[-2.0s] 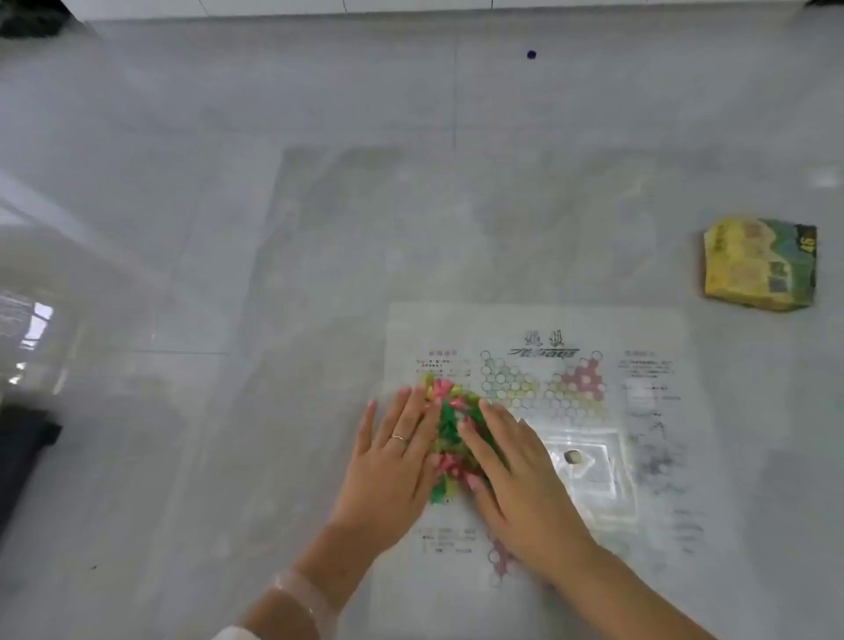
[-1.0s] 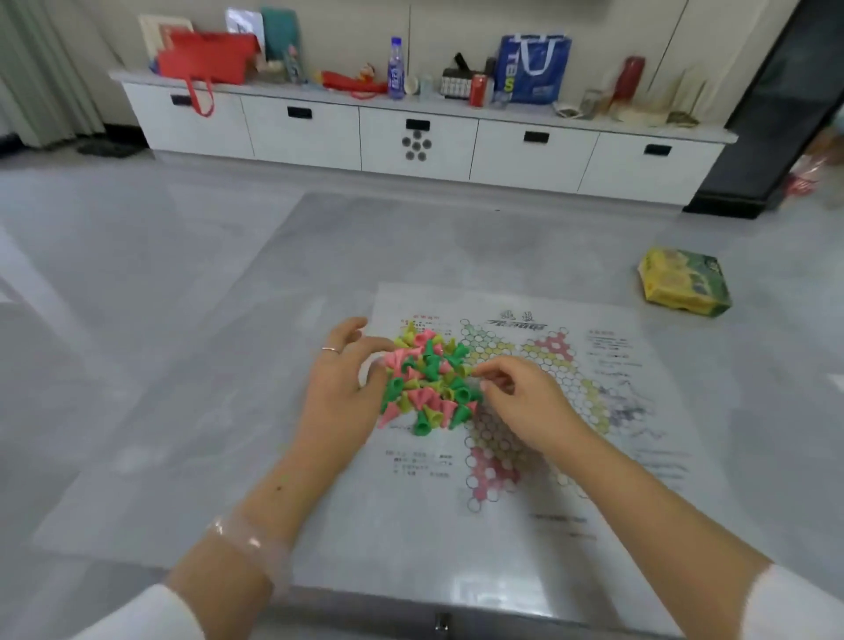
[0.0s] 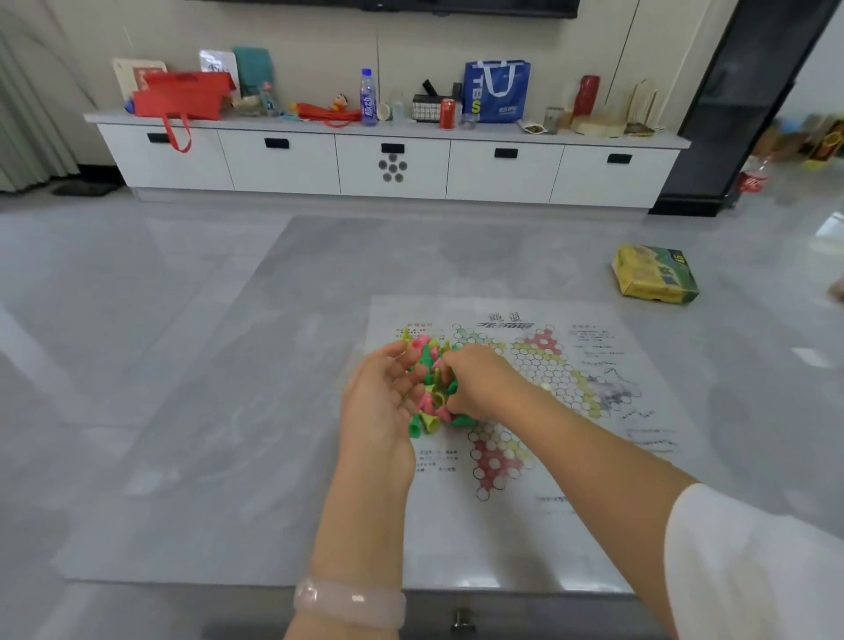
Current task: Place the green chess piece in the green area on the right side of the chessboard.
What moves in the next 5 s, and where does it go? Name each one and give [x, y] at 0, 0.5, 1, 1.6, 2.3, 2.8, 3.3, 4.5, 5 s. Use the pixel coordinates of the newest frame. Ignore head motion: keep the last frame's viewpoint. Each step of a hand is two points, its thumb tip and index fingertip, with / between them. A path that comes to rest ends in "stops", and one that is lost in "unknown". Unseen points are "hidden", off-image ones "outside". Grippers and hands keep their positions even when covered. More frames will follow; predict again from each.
green cone piece: hidden [476, 365] [517, 410] [614, 432] [634, 487] stops
green cone piece: hidden hidden [517, 393] [543, 424] [513, 401] [526, 399] [585, 431] [643, 420] [629, 463]
green cone piece: hidden hidden hidden hidden hidden hidden hidden [417, 423] [474, 408]
green cone piece: hidden hidden [527, 405] [554, 439] [497, 431] [499, 433] [548, 464] hidden hidden
left hand: [401, 353]/[415, 343] [457, 357]/[490, 353] [512, 374]/[553, 370] [532, 396]/[573, 399] [518, 394]/[531, 394] [525, 390]/[537, 388] [580, 419]/[591, 437] [421, 422]/[415, 412] [472, 406]/[479, 397]
right hand: [445, 398]/[442, 383] [467, 378]/[456, 356] [544, 397]/[539, 410] [610, 432]/[605, 426] [637, 485]/[629, 483] [632, 487]/[624, 484] [631, 437]/[629, 414] [645, 413]/[644, 409] [632, 456]/[621, 456]

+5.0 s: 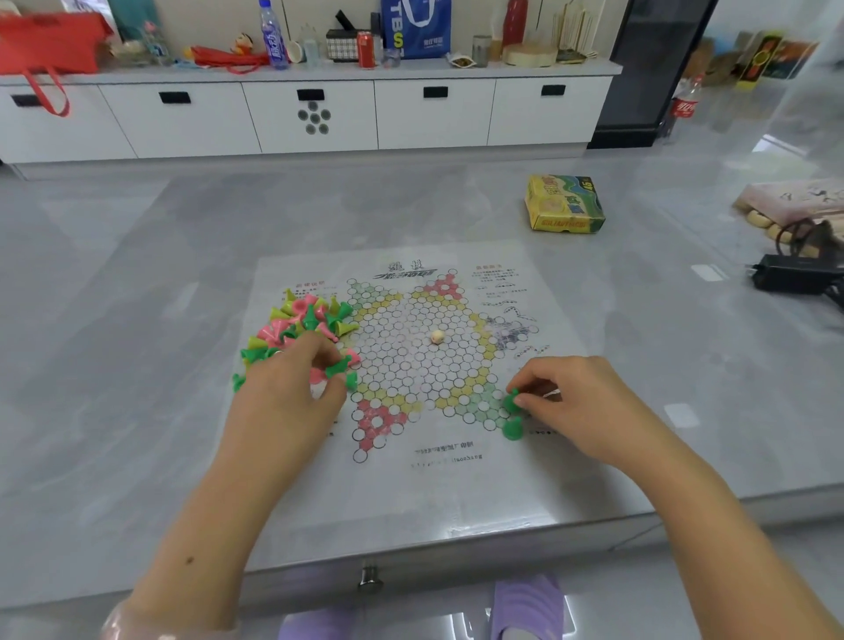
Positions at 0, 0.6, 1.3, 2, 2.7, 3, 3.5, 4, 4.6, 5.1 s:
green cone piece: [338, 367] [351, 373] [440, 390] [426, 397] [435, 356] [442, 353] [445, 354] [463, 353] [464, 353] [489, 350]
pink cone piece: hidden hidden hidden hidden [268, 383] [268, 383] [268, 383] [274, 381] [288, 390] [270, 409]
left hand: [336, 366]/[341, 354] [358, 371]/[361, 362] [446, 395]/[422, 384] [439, 400]/[415, 388] [242, 376]/[231, 370] [248, 381]/[233, 376] [234, 349]/[262, 335] [243, 356]/[261, 335] [267, 357]/[254, 361] [278, 344]/[270, 357]
right hand: [515, 395]/[504, 397] [510, 404]/[497, 403] [452, 389]/[446, 387] [426, 389]/[420, 395] [447, 348]/[434, 346] [454, 342]/[442, 339] [457, 344]/[444, 340] [475, 339]/[463, 340] [474, 338]/[463, 335] [497, 345]/[489, 339]

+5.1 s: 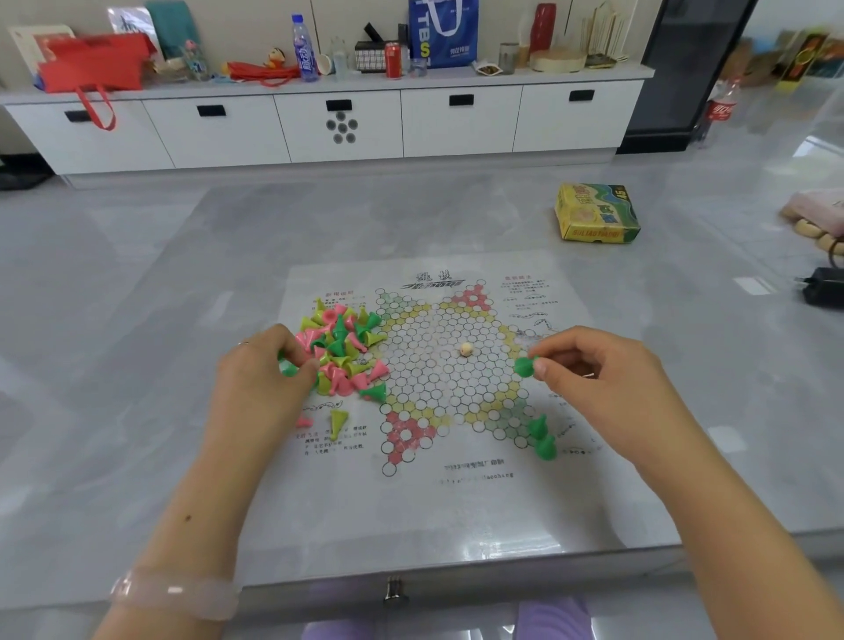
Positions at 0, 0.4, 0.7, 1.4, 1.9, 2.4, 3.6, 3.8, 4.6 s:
green cone piece: [524, 367] [520, 374] [518, 367] [522, 363] [527, 378] [520, 425] [521, 438] stops
green cone piece: hidden hidden hidden [261, 369] [268, 331] [374, 351] [396, 359] [434, 372] [447, 373]
green cone piece: hidden hidden hidden hidden [258, 355] hidden [379, 383] [407, 398] hidden
left hand: [310, 355]/[302, 367] [258, 358]/[268, 347] [271, 350]/[265, 330] [271, 366]/[260, 363] [283, 320]/[289, 325] [385, 341]/[391, 345] [406, 358]/[415, 349] [441, 369]/[460, 361] [463, 372]/[475, 373]
right hand: [531, 362]/[522, 355] [533, 373]/[520, 365] [528, 364]/[517, 360] [534, 357]/[521, 356] [531, 364]/[521, 368] [517, 404]/[509, 412] [523, 378]/[506, 387] [491, 369]/[468, 368] [482, 360]/[472, 384]

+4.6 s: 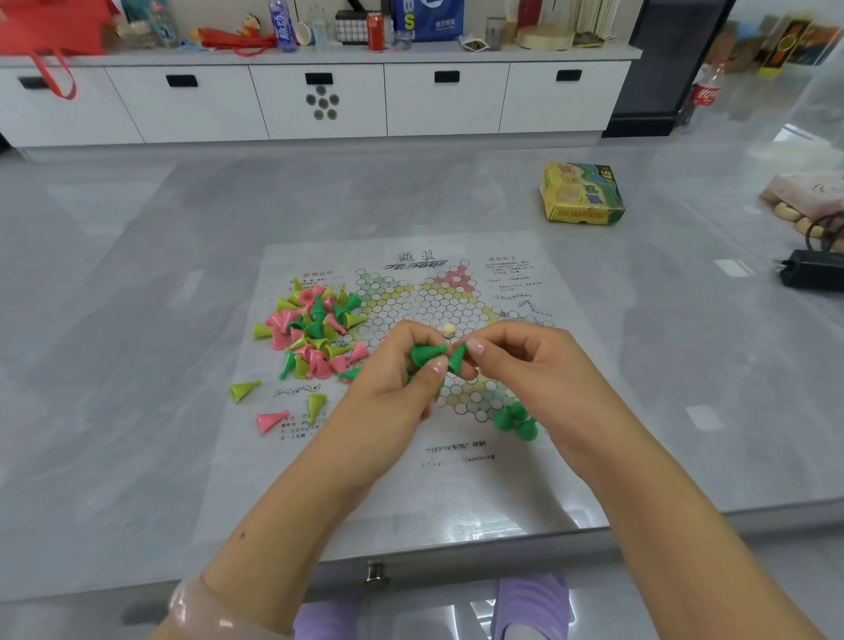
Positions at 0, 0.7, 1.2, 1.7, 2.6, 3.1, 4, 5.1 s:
green cone piece: [456, 358] [516, 386] stops
green cone piece: [427, 354] [408, 363] [406, 362] [406, 363] [434, 369] [448, 378] [501, 365] [496, 400]
green cone piece: [350, 375] [350, 375] [350, 375] [350, 375] [350, 375] [350, 375] [381, 364] [367, 361]
left hand: [445, 352]/[456, 353] [433, 351]/[447, 346] [429, 352]/[445, 348] [428, 353]/[444, 349] [442, 365]/[459, 344] [454, 377]/[466, 349] [384, 360]/[379, 350] [383, 341]/[389, 339]
right hand: [464, 340]/[453, 365] [521, 367]/[513, 372] [516, 373]/[508, 377] [515, 373]/[506, 377] [499, 331]/[483, 332] [455, 360]/[442, 367] [510, 343]/[500, 350] [495, 377]/[492, 383]

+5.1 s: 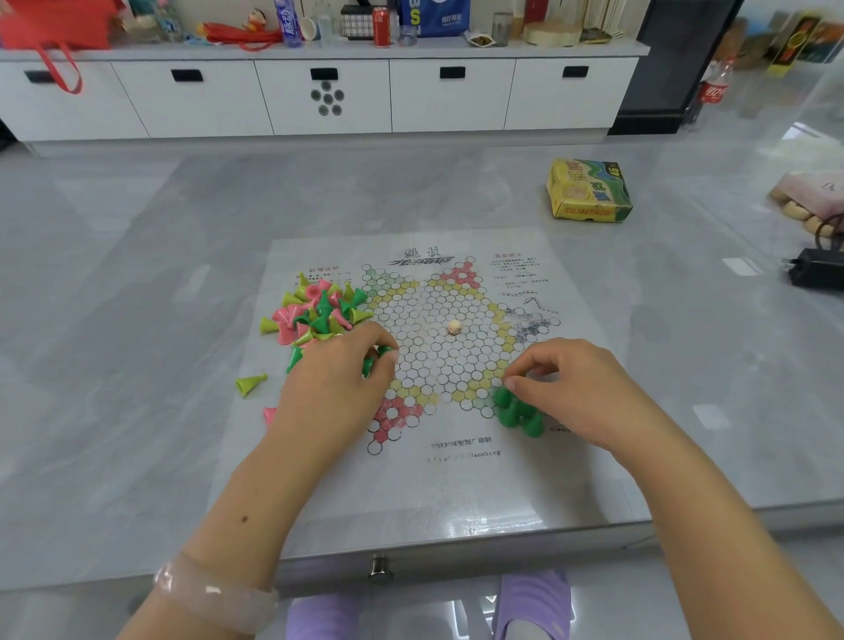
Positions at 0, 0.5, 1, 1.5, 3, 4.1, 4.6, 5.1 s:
green cone piece: [374, 356] [425, 360] [431, 371] [482, 332] [487, 409] stops
green cone piece: hidden hidden hidden [295, 355] [279, 341] [359, 339] [358, 340] [420, 364]
green cone piece: hidden [409, 384] [418, 393] hidden hidden [324, 354] [322, 353] [402, 389]
left hand: [390, 336]/[396, 334] [418, 340]/[426, 367] [432, 349]/[442, 378] [276, 344]/[286, 330] [292, 318]/[306, 320] [349, 316]/[358, 328] [350, 315]/[359, 327] [408, 330]/[433, 364]
right hand: [501, 374]/[499, 380] [474, 344]/[459, 341] [439, 365]/[430, 368] [492, 316]/[487, 326] [480, 388]/[483, 395] [480, 385]/[484, 390] [482, 387]/[482, 393] [437, 347]/[421, 344]

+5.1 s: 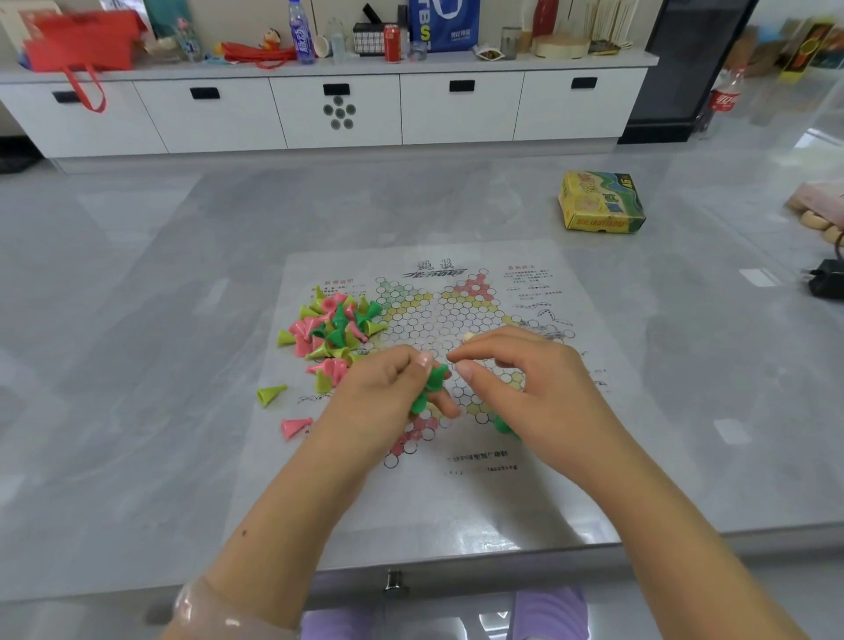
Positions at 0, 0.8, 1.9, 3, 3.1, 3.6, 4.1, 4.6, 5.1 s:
pile of pink, green and yellow cone pieces: [332, 334] [332, 334] [332, 334] [347, 341] [346, 343] [347, 343] [332, 325] stops
green cone piece: [437, 377] [452, 372] [507, 339] [514, 332] [514, 332] [518, 329] [536, 366] [527, 382] [527, 383]
green cone piece: hidden hidden hidden hidden hidden hidden [354, 347] [391, 348] [399, 352]
green cone piece: [419, 402] [424, 393] hidden hidden hidden hidden hidden [348, 425] [354, 427]
left hand: [425, 344]/[449, 378] [422, 341]/[451, 360] [340, 279]/[352, 287] [310, 277]/[324, 300] [337, 281]/[318, 313] [337, 299]/[324, 312] [343, 328]/[365, 346] [383, 331]/[388, 356] [392, 333]/[400, 359]
right hand: [454, 361]/[438, 358] [460, 352]/[452, 365] [520, 315]/[509, 326] [528, 307]/[518, 323] [528, 307]/[515, 322] [536, 303]/[521, 316] [542, 346]/[533, 353] [530, 360]/[522, 366] [533, 361]/[522, 366]

